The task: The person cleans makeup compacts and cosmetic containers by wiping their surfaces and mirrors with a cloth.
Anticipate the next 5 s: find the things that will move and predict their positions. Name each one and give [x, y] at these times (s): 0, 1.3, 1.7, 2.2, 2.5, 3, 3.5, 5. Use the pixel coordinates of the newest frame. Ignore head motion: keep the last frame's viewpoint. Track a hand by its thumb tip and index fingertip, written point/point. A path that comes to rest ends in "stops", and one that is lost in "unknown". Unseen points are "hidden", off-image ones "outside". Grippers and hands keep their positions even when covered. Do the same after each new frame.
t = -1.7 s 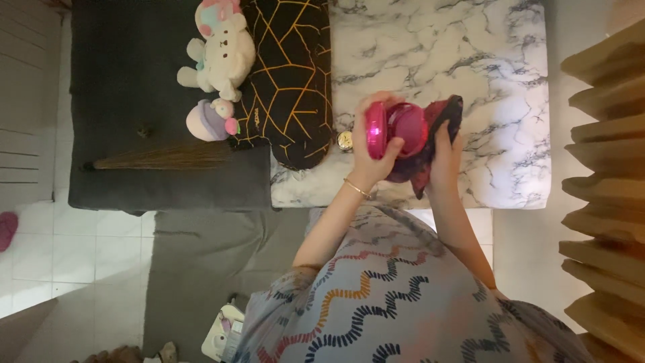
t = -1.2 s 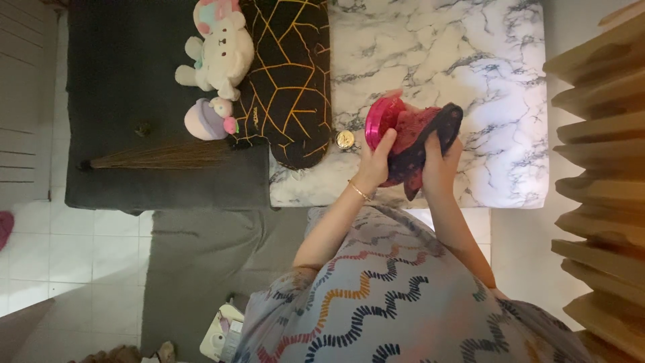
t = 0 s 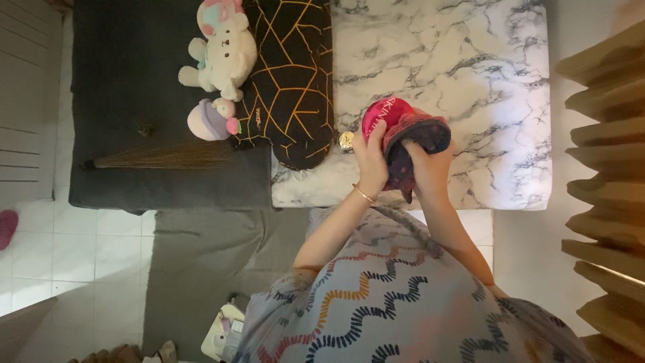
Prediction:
pink round compact: [386, 119] [439, 172] [430, 172] [430, 170] [437, 160] [435, 158] [435, 158] hidden
gold and black compact: [347, 140] [347, 140] [347, 140] [347, 140] [347, 140] [357, 144] [357, 145] [409, 123]
navy and red cloth: [413, 146] [445, 197] [430, 191] [431, 184] [426, 176] [375, 160] [367, 159] [433, 135]
left hand: [381, 123]/[388, 117] [428, 180]/[426, 177] [423, 177]/[419, 173] [422, 179]/[416, 173] [416, 168]/[410, 163] [358, 156]/[349, 145] [357, 159]/[348, 149] [386, 112]/[409, 106]
right hand: [405, 142]/[417, 121] [446, 189]/[446, 188] [429, 186]/[432, 185] [432, 181]/[444, 177] [428, 173]/[441, 170] [373, 156]/[377, 152] [363, 157]/[371, 146] [420, 143]/[421, 118]

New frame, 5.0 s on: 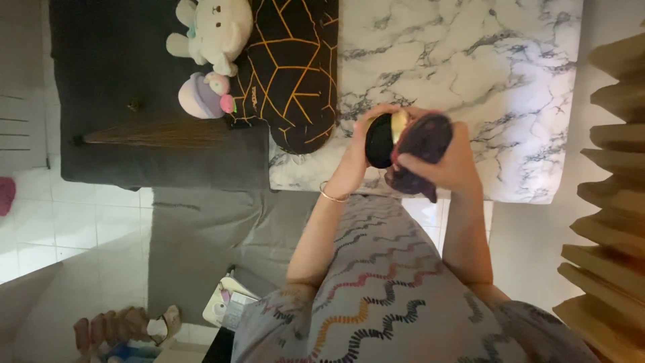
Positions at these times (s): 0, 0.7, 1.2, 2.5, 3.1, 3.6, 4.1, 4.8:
gold and black compact: [385, 138] [390, 126] [395, 127] [369, 124] [365, 122] [362, 126] [363, 132] [369, 135]
navy and red cloth: [419, 151] [443, 157] [441, 150] [419, 178] [426, 131] [404, 138] [407, 128] [405, 151]
left hand: [356, 121]/[390, 109] [395, 144]/[401, 112] [418, 155]/[393, 100] [368, 121]/[356, 98] [360, 122]/[344, 92] [360, 126]/[352, 93] [363, 138]/[352, 95] [367, 140]/[362, 100]
right hand: [402, 162]/[405, 126] [452, 124]/[431, 109] [440, 126]/[440, 104] [440, 132]/[394, 127] [414, 121]/[435, 117] [400, 152]/[406, 133] [417, 148]/[421, 132] [402, 175]/[396, 165]

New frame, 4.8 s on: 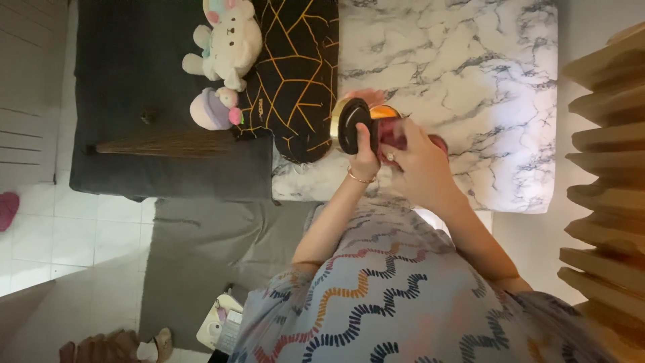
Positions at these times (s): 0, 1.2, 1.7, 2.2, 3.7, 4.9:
navy and red cloth: [393, 134] [397, 126] [399, 128] [394, 123] [390, 141] [404, 117]
left hand: [359, 124]/[355, 92] [365, 126]/[373, 99] [370, 129]/[365, 97] [360, 125]/[369, 100] [355, 129]/[371, 100] [350, 117]/[359, 101]
right hand: [391, 157]/[385, 147] [407, 146]/[403, 124] [408, 146]/[398, 126] [404, 144]/[394, 120] [392, 164]/[383, 145] [405, 143]/[405, 126]

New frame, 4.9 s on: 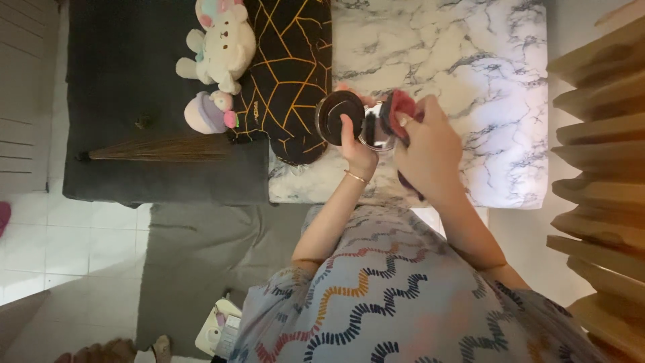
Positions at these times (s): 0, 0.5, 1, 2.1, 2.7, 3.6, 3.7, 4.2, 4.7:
navy and red cloth: [397, 115] [400, 115] [395, 112] [381, 131] [398, 115] [440, 110] [438, 112] [436, 116] [420, 125]
left hand: [345, 116]/[353, 101] [342, 118]/[346, 90] [341, 119]/[349, 102] [339, 119]/[360, 95] [344, 125]/[346, 93] [325, 117]/[331, 83] [325, 117]/[330, 82] [336, 123]/[352, 105] [348, 123]/[355, 106]
right hand: [400, 141]/[398, 124] [407, 138]/[406, 122] [400, 137]/[398, 123] [385, 155]/[369, 140] [407, 140]/[399, 116] [455, 101]/[456, 106] [448, 105]/[455, 104] [463, 92]/[509, 73] [437, 101]/[436, 89]

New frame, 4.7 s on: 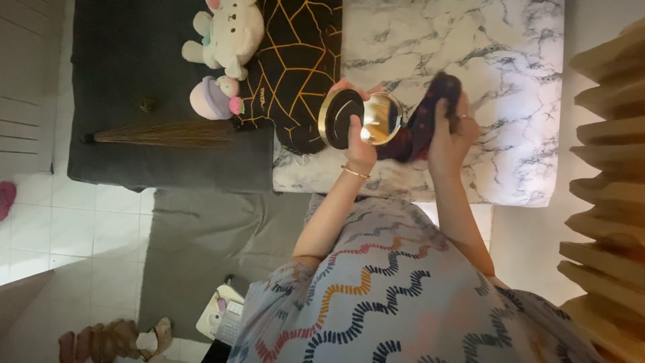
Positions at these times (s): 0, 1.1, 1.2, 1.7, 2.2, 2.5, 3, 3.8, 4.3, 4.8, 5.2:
gold and black compact: [360, 118] [360, 120] [363, 121] [364, 121] [361, 120] [363, 120] [364, 118] [364, 120] [370, 126] [364, 125] [361, 121]
navy and red cloth: [427, 123] [394, 125] [394, 126] [398, 126] [400, 123] [405, 148] [407, 151] [399, 148] [395, 157] [408, 141] [396, 142]
left hand: [354, 117]/[362, 100] [365, 119]/[373, 100] [363, 119]/[373, 101] [355, 115]/[364, 96] [353, 114]/[367, 93] [350, 115]/[375, 95] [357, 118]/[369, 100] [358, 121]/[374, 98] [372, 131]/[386, 100] [361, 127]/[368, 110] [354, 123]/[369, 104]
right hand: [446, 98]/[446, 86] [397, 138]/[390, 117] [403, 140]/[395, 118] [398, 145]/[389, 119] [403, 135]/[399, 118] [395, 162]/[395, 143] [409, 144]/[403, 135] [411, 172]/[394, 151] [406, 170]/[397, 150] [416, 159]/[405, 138] [408, 141]/[393, 118]

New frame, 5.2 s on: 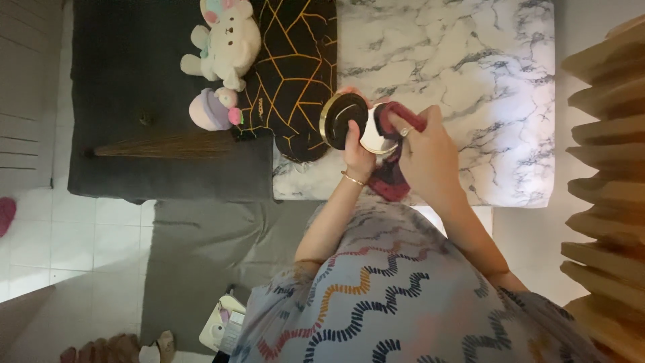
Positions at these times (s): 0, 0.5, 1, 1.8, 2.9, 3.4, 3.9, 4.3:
gold and black compact: [358, 123] [357, 126] [362, 126] [359, 124] [386, 110] [392, 115] [401, 114] [435, 152]
navy and red cloth: [393, 141] [400, 139] [389, 147] [399, 151] [413, 143] [415, 145] [417, 146] [447, 173]
left hand: [351, 125]/[365, 106] [348, 126]/[367, 105] [351, 126]/[366, 108] [346, 121]/[353, 95] [377, 115]/[384, 88] [392, 116]/[389, 112] [394, 115]/[394, 101] [427, 159]/[421, 145]
right hand: [405, 140]/[389, 118] [409, 149]/[394, 128] [399, 167]/[381, 145] [411, 164]/[393, 150] [424, 131]/[431, 109] [425, 116]/[440, 95] [416, 126]/[426, 116] [454, 156]/[459, 157]

